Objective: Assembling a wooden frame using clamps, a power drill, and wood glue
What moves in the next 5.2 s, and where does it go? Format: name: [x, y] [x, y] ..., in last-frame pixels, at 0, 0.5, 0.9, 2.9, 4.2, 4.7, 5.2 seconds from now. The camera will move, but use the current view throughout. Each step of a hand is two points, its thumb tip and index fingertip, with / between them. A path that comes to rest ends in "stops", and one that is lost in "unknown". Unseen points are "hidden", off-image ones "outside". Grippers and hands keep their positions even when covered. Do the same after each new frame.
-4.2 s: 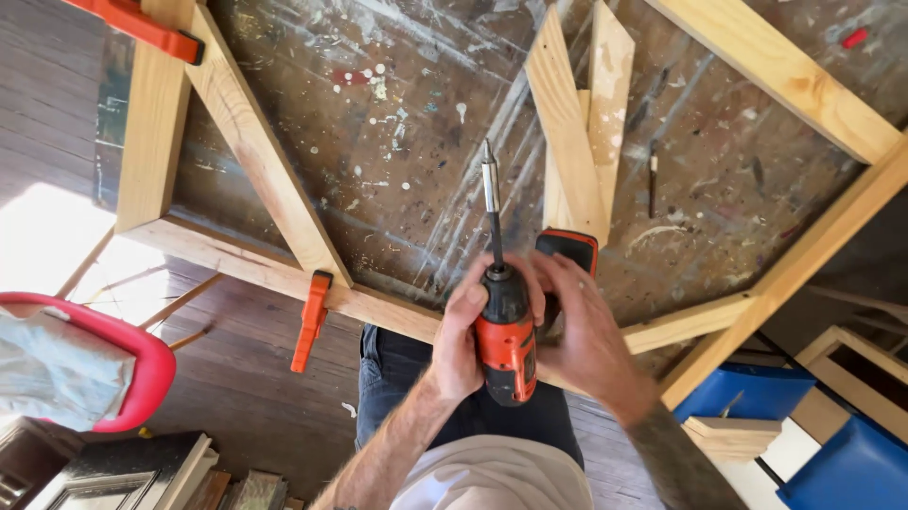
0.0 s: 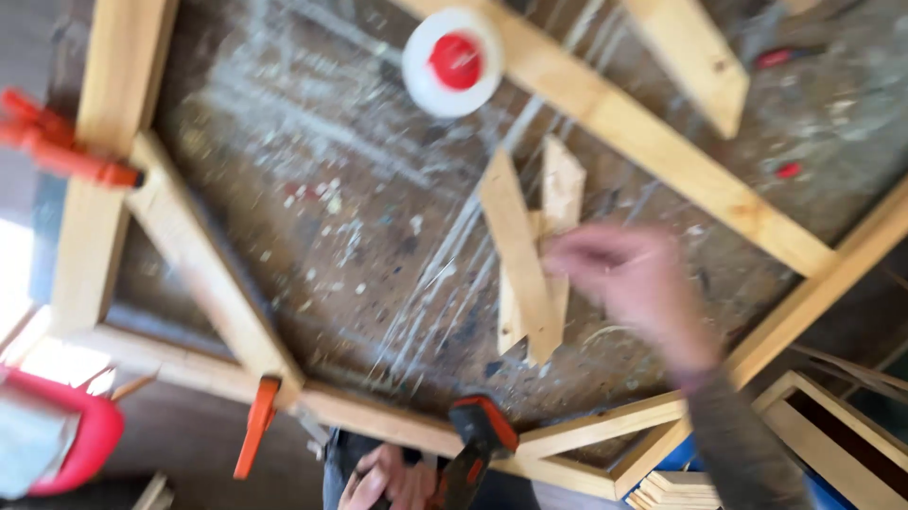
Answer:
orange and black cordless drill: [457, 479] outside [383, 471] [382, 131] [366, 114] stops
left hand: [388, 469]/[386, 484] [394, 481]/outside [304, 423]/[331, 421] [192, 196]/[179, 193] [168, 227]/[170, 222] [169, 232]/[181, 229] [171, 231]/[180, 226]
right hand: [565, 253]/[558, 236] [475, 313]/[470, 302] [387, 478]/[368, 407] [361, 164]/[351, 165] [341, 157]/[349, 169] stops

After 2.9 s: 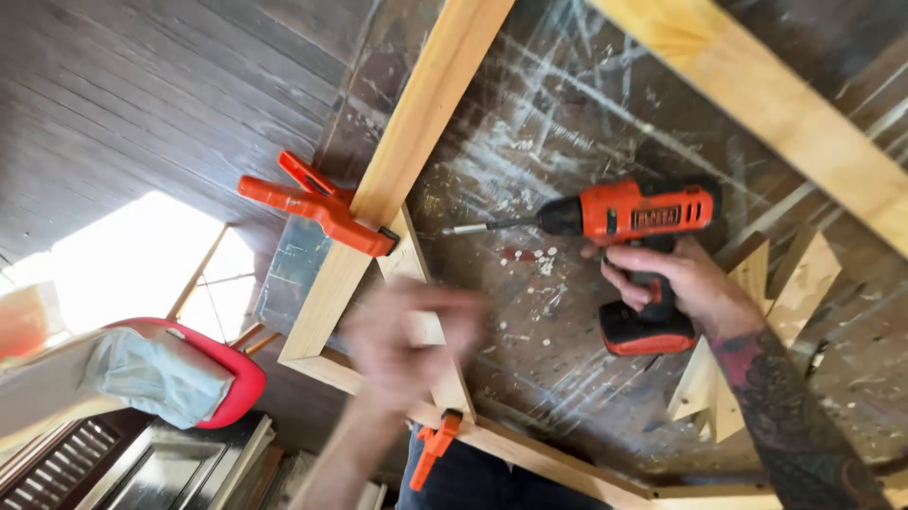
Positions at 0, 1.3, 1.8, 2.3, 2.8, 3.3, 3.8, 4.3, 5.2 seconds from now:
orange and black cordless drill: [638, 224] [606, 192] [601, 196] [598, 196] [595, 185] [601, 214] [594, 243] [601, 189] [682, 387]
left hand: [487, 307]/[477, 303] [387, 276]/[384, 268] [386, 279]/[390, 273] [388, 278]/[390, 270] [387, 278]/[391, 271] [385, 278]/[385, 274] [389, 278]/[387, 273] [386, 283]/[387, 278] [350, 339]/[313, 328]
right hand: [613, 258]/[590, 249] [573, 234]/[573, 243] [569, 239]/[580, 250] [565, 237]/[575, 249] [571, 227]/[575, 238] [562, 263]/[567, 265] [566, 274]/[570, 290] [569, 236]/[578, 246] [651, 415]/[630, 416]

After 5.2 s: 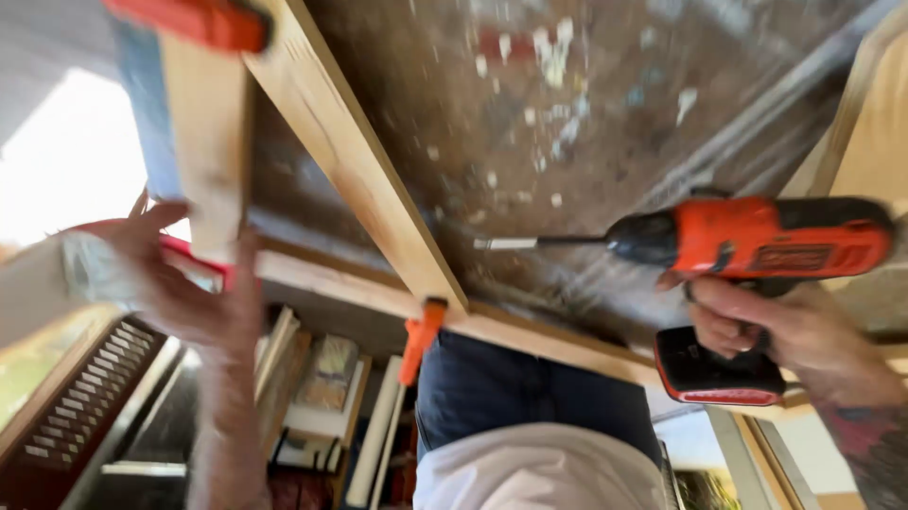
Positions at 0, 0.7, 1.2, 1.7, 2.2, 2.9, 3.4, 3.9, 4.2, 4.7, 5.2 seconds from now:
orange and black cordless drill: [752, 248] [636, 303] [637, 297] [633, 291] [631, 278] [627, 303] [615, 326] [624, 346] [627, 295] [682, 362] [888, 445]
black screw: hidden [701, 209] [701, 209] [701, 209] [701, 209] [701, 209] [701, 209] [701, 209] [701, 209] [701, 209] [643, 256]
left hand: [251, 229]/[188, 218] [414, 312]/[398, 288] [411, 307]/[398, 282] [414, 313]/[397, 289] [407, 312]/[413, 310] [412, 313]/[399, 296] [410, 311]/[396, 296] [412, 311]/[398, 293] [411, 308]/[397, 290] [382, 319]/[368, 308] [693, 207]/[699, 208]
right hand: [700, 292]/[667, 294] [608, 335]/[591, 331] [608, 324]/[598, 336] [603, 320]/[612, 339] [602, 315]/[631, 332] [598, 337]/[623, 355] [585, 348]/[590, 368] [582, 366]/[610, 388] [593, 323]/[610, 341] [648, 379]/[629, 380] [841, 450]/[794, 426]

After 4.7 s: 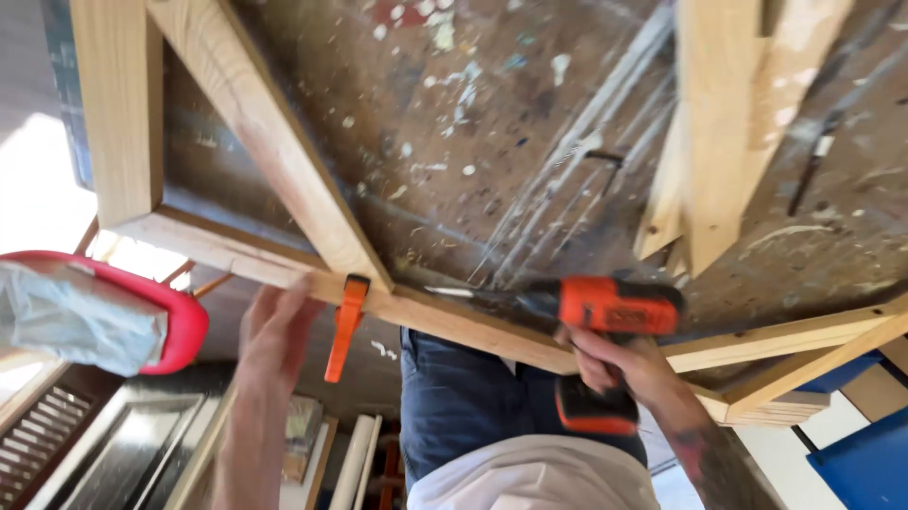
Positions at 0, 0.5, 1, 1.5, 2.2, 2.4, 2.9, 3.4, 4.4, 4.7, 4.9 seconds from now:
orange and black cordless drill: [610, 315] [803, 371] [709, 332] [692, 333] [629, 327] [631, 325] [591, 295] [586, 273] [602, 251] [594, 246] [596, 245]
black screw: [604, 156] [555, 194] [499, 237] [419, 298] [402, 302] [402, 303] [384, 301] [383, 294] [393, 274] stops
left hand: [311, 281]/[299, 274] [598, 151]/[602, 150] [479, 236]/[479, 226] [415, 305]/[410, 300] [409, 303]/[405, 301] [408, 304]/[406, 301] [401, 304]/[407, 300] [399, 297]/[409, 292] [420, 285]/[422, 272] [285, 323]/[273, 314] [325, 294]/[304, 269]
right hand: [579, 334]/[563, 340] [762, 381]/[719, 367] [670, 351]/[636, 336] [650, 354]/[618, 347] [597, 353]/[577, 351] [599, 352]/[579, 350] [571, 325]/[551, 322] [568, 303]/[551, 308] [585, 282]/[569, 288] stops

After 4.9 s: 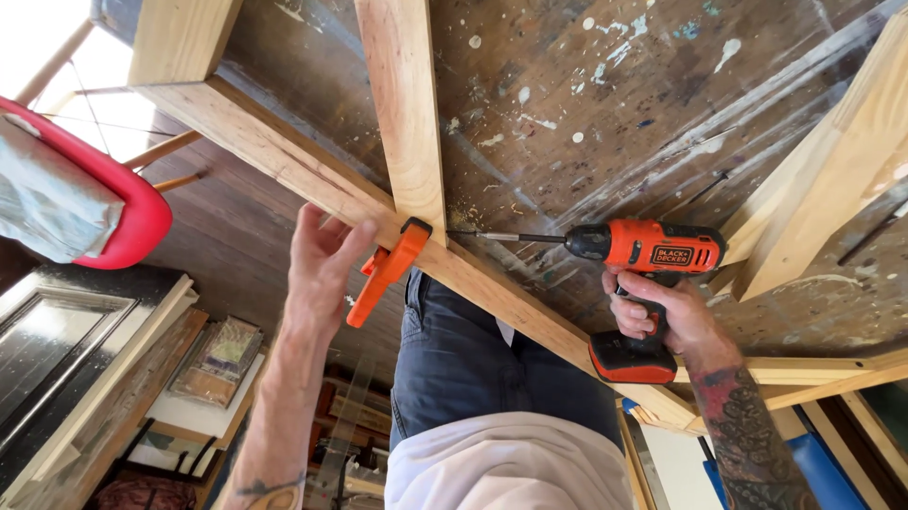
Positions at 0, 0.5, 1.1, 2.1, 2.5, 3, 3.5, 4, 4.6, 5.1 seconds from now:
orange and black cordless drill: [653, 254] [646, 254] [638, 249] [622, 247] [626, 249] [767, 396] [841, 378] [837, 312] outside outside
black screw: [711, 186] [711, 186] [711, 186] [711, 186] [711, 186] [695, 204] [675, 228] [615, 169] outside outside
left hand: [375, 237]/[350, 204] [414, 220]/[391, 199] [413, 218]/[390, 197] [412, 223]/[390, 200] [405, 231]/[384, 207] [669, 199]/[672, 194] [706, 239]/[709, 229] [641, 176]/[643, 160] outside outside
right hand: [627, 283]/[609, 288] [619, 278]/[608, 292] [609, 273]/[602, 287] [593, 272]/[584, 282] [594, 278]/[582, 280] [729, 403]/[696, 390] [791, 391]/[754, 369] [772, 329]/[728, 311] outside outside

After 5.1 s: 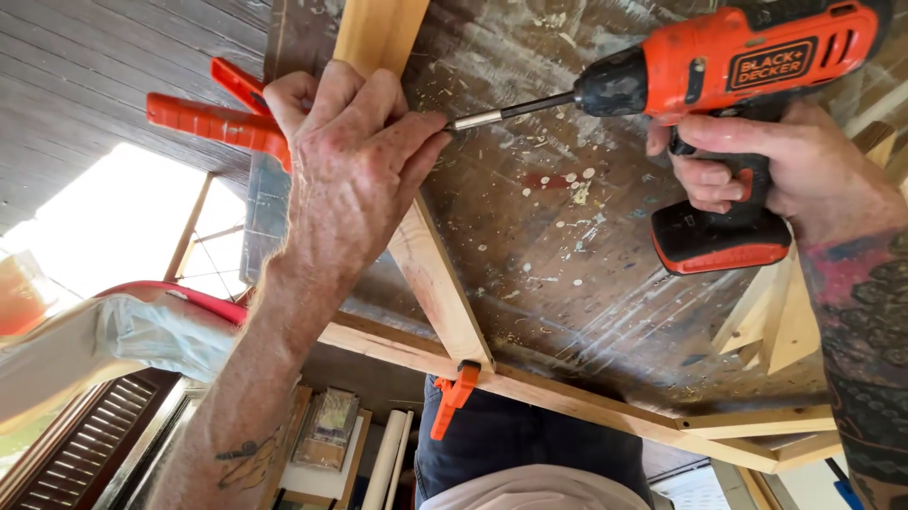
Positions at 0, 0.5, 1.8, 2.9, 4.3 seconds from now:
orange and black cordless drill: [741, 75] [715, 63] [690, 70] [663, 73] [801, 165]
black screw: [443, 129] [414, 143] [414, 143] [414, 143] hidden
left hand: [456, 123]/[438, 124] [314, 221]/[271, 210] [365, 212]/[369, 195] stops
right hand: [686, 134]/[662, 146] [667, 128]/[647, 137] [642, 135]/[626, 138] [612, 139]/[607, 144] [726, 197]/[704, 179]

